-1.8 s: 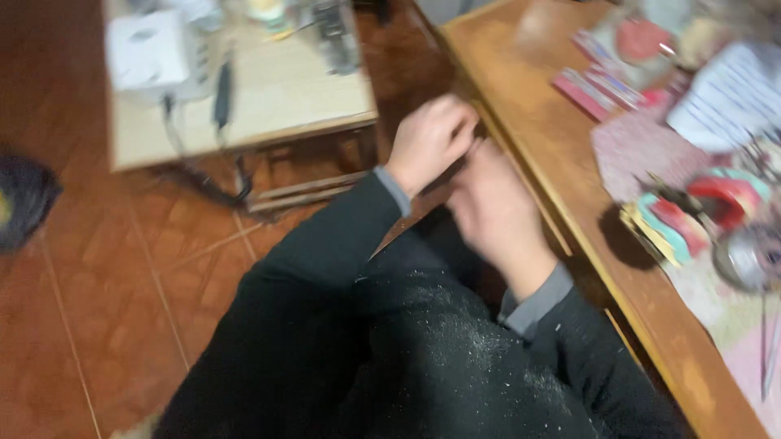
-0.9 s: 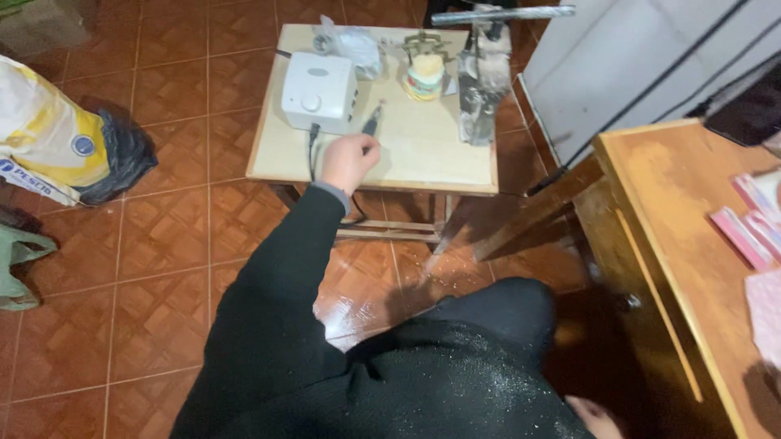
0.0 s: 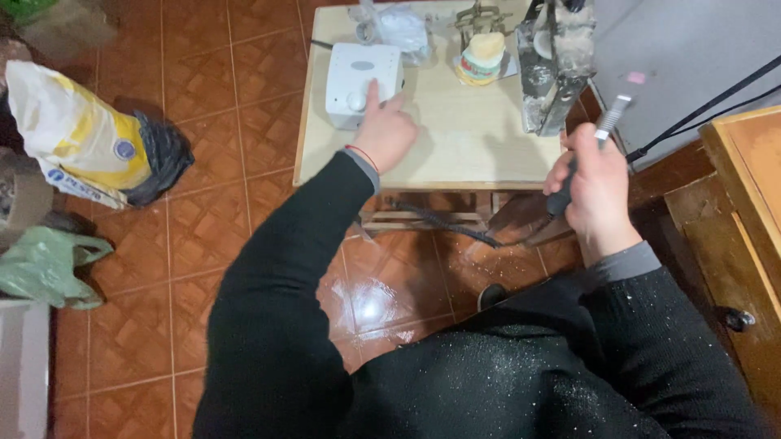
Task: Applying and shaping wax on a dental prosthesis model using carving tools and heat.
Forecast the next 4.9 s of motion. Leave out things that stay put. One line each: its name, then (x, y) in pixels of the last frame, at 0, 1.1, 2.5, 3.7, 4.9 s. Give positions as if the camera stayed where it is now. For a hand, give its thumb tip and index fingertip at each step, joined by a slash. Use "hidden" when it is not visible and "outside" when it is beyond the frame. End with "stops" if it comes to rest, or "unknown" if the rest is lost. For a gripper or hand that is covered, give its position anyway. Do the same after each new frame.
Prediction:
dental rotary handpiece: (586, 156) (433, 195) (488, 198) (475, 204) (476, 208)
small artificial tooth: hidden (430, 204) (463, 210) (464, 223) (465, 223)
left hand: (408, 140)/(410, 141) (420, 207)/(422, 201) (461, 213)/(456, 202) (460, 224)/(457, 216) (463, 225)/(459, 220)
right hand: (585, 125)/(573, 146) (437, 210)/(434, 216) (460, 228)/(476, 223) (452, 235)/(477, 233) (454, 232)/(483, 232)

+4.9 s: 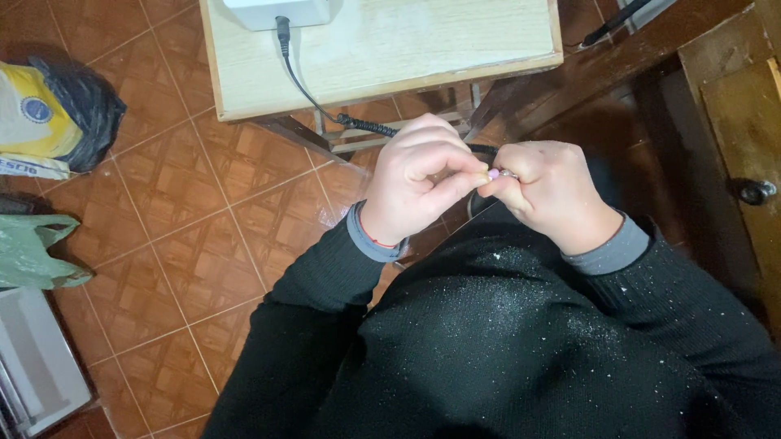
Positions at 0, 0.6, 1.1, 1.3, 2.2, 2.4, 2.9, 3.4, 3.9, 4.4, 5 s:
dental rotary handpiece: (508, 174) (503, 170) (506, 177) (505, 179) (500, 177) (505, 173) (516, 165) (524, 157) (571, 142) (570, 155) (394, 57)
small artificial tooth: (486, 176) (486, 169) (484, 185) (484, 186) (482, 181) (486, 178) (482, 165) (491, 153) hidden hidden hidden
left hand: (483, 178)/(478, 172) (485, 173)/(480, 167) (485, 188)/(479, 179) (484, 195)/(479, 184) (480, 184)/(472, 178) (482, 182)/(476, 177) (483, 180)/(477, 168) (487, 165)/(487, 152) (398, 45)/(395, 35) (380, 49)/(383, 46) (407, 93)/(402, 96)
right hand: (472, 184)/(507, 178) (472, 179)/(497, 176) (472, 196)/(504, 184) (470, 200)/(502, 185) (469, 186)/(502, 181) (470, 188)/(502, 178) (487, 173)/(495, 171) (492, 161)/(491, 161) (537, 151)/(563, 133) (533, 127)/(558, 114) (507, 205)/(524, 169)

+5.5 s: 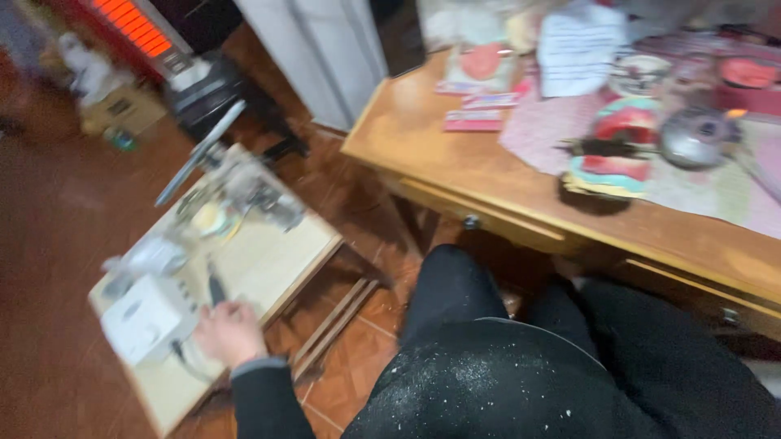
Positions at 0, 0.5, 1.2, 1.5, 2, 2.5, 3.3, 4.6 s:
wax denture model on hinged articulator: (613, 149) (613, 149) (613, 149) (613, 149) (617, 157) (652, 186) stops
metal wax spatula: (757, 173) (757, 173) (755, 206) (761, 172) stops
left hand: (243, 305)/(239, 306) (523, 133)/(511, 129) (551, 112)/(545, 108) (598, 147)/(635, 85) (625, 148)/(653, 107) (667, 171)/(675, 130) (662, 177)/(672, 135) (661, 177)/(673, 136)
right hand: (517, 293)/(509, 284) (764, 215)/(773, 216) (751, 184)/(767, 175) outside/(771, 146) outside/(765, 144) outside/(766, 148) outside/(765, 152) outside/(760, 149)

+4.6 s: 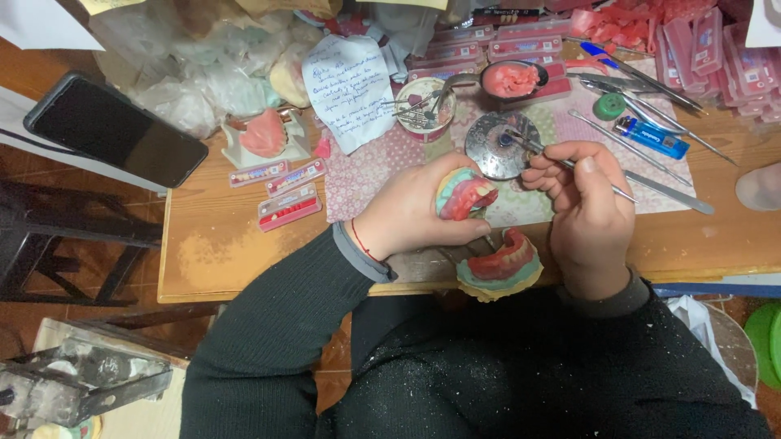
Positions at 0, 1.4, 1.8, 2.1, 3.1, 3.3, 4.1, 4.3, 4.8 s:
metal wax spatula: (574, 168) (571, 169) (574, 169) (544, 211) (503, 219) (504, 220) (517, 232) (510, 236) (518, 239)
right hand: (591, 157)/(559, 150) (590, 158)/(558, 149) (591, 159)/(559, 149) (575, 216)/(545, 195) (535, 247)/(507, 225) (541, 243)/(512, 226) (539, 244)/(514, 222) (524, 241)/(506, 223) (534, 244)/(511, 222)

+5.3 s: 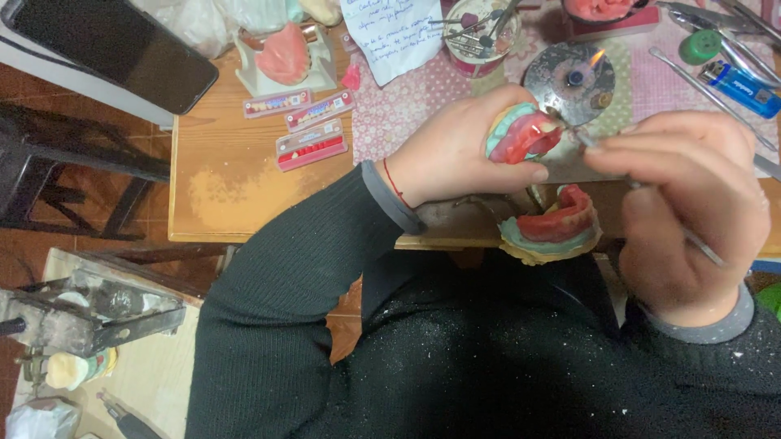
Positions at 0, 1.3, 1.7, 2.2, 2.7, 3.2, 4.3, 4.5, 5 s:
wax denture model on hinged articulator: (537, 185) (503, 164) (505, 164) (496, 147) (496, 144) (496, 144) (484, 145) (487, 146) (502, 173)
metal wax spatula: (632, 183) (646, 120) (631, 114) stops
small artificial tooth: hidden hidden hidden hidden hidden hidden (579, 132) (586, 129) (548, 182)
left hand: (541, 179)/(536, 114) (498, 165)/(530, 104) (500, 176)/(531, 91) (450, 122)/(435, 28) (395, 139)/(394, 135) (463, 132)/(471, 120) (488, 101)/(452, 82) (494, 107)/(459, 79) (513, 163)/(517, 92)
right hand: (638, 187)/(608, 161) (652, 130)/(654, 116) (616, 146)/(627, 150) (608, 147)/(626, 144) (601, 150)/(621, 138) (589, 148)/(601, 145) (585, 141)/(595, 140) (588, 138)/(597, 138) (550, 171)/(565, 174)

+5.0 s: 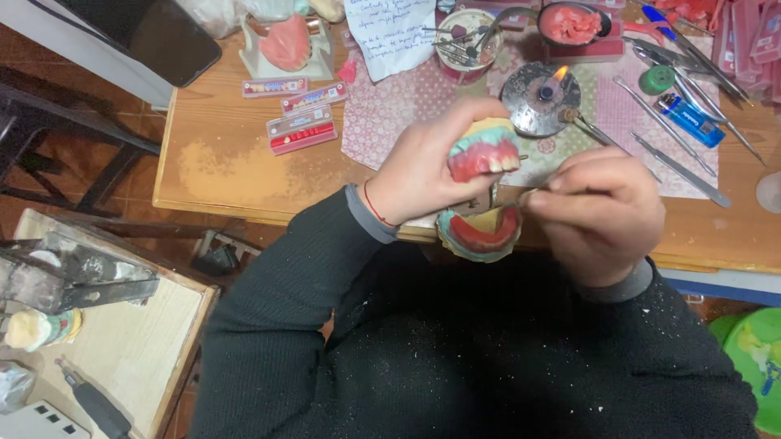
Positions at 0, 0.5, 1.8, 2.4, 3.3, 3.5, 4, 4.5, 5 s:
wax denture model on hinged articulator: (483, 187) (491, 197) (485, 195) (478, 189) (468, 194) (472, 189) (479, 196) stops
small artificial tooth: (525, 199) (503, 205) hidden hidden hidden hidden hidden hidden hidden
left hand: (495, 178)/(504, 111) (514, 194)/(518, 128) (510, 195)/(515, 128) (501, 184)/(504, 122) (481, 187)/(482, 131) (461, 186)/(473, 135) (470, 206)/(469, 194) (469, 214)/(468, 206) (474, 209)/(460, 210)
right hand: (527, 189)/(541, 192) (500, 219)/(509, 219) (501, 215)/(521, 179) (502, 187)/(506, 147) (489, 192)/(497, 150) (492, 189)/(501, 145) (489, 188)/(502, 150) (489, 193)/(502, 159) (490, 194)/(500, 160)

